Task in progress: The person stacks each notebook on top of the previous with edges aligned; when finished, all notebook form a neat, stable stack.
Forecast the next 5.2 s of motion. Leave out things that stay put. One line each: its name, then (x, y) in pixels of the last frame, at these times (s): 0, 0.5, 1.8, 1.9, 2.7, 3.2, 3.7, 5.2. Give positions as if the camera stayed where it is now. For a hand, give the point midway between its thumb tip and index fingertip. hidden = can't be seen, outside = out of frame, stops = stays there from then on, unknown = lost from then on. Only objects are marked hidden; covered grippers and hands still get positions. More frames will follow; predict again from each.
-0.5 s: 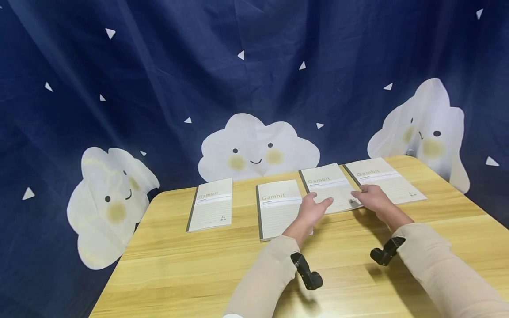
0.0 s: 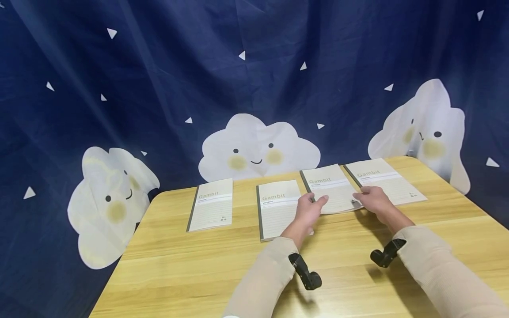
white Gambit notebook with dark spine: (330, 188) (331, 187) (333, 187) (332, 187) (326, 186) (308, 188) (290, 193) (282, 207)
left hand: (319, 195) (315, 194) (316, 197) (316, 197) (305, 199) (285, 205) (268, 210) (261, 224)
right hand: (358, 191) (360, 192) (361, 195) (361, 196) (351, 199) (333, 202) (314, 206) (304, 219)

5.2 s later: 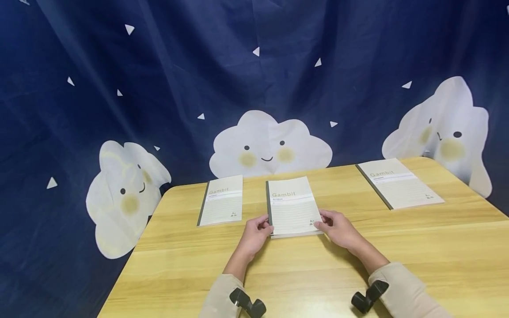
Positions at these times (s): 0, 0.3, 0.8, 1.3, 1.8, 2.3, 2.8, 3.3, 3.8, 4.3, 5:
left hand: (271, 222) (273, 223) (271, 224) (271, 223) (268, 220) (235, 208) (210, 205) (199, 208) stops
right hand: (315, 218) (315, 219) (315, 221) (315, 221) (317, 207) (298, 195) (265, 197) (246, 204) (237, 204) stops

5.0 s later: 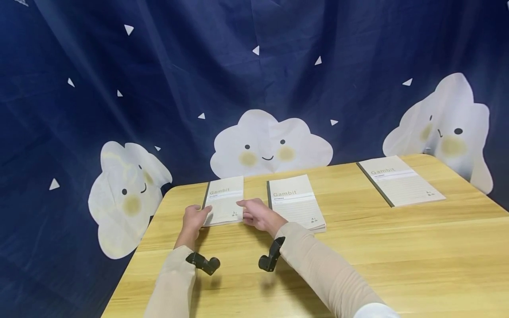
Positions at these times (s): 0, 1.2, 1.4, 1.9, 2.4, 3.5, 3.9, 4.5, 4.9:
white Gambit notebook with dark spine: (224, 201) (225, 201) (225, 201) (226, 200) (228, 199) (242, 191) (260, 189) (284, 192) (292, 196)
left hand: (201, 208) (200, 208) (200, 208) (201, 208) (204, 208) (220, 202) (237, 203) (260, 206) (269, 211)
right hand: (237, 203) (238, 206) (239, 207) (241, 207) (244, 206) (264, 199) (282, 198) (308, 200) (315, 203)

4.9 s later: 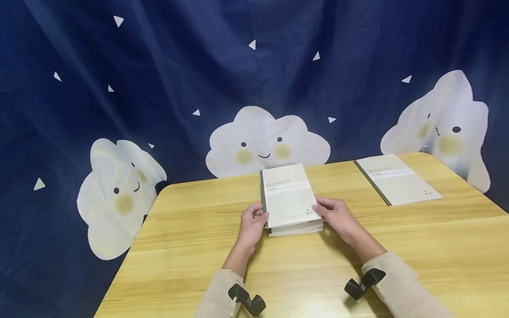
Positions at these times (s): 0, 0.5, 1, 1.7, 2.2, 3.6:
left hand: (265, 210) (268, 214) (271, 217) (270, 216) (270, 216) (284, 196)
right hand: (312, 202) (313, 207) (314, 209) (315, 210) (314, 212) (339, 198)

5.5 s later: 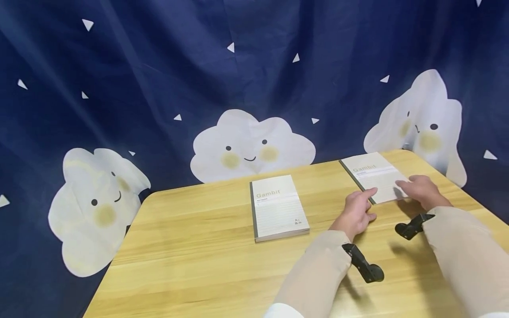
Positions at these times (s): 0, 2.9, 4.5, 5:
white Gambit notebook with dark spine: (377, 177) (370, 181) (350, 181) (318, 185)
left hand: (371, 191) (355, 192) (327, 197) (293, 205)

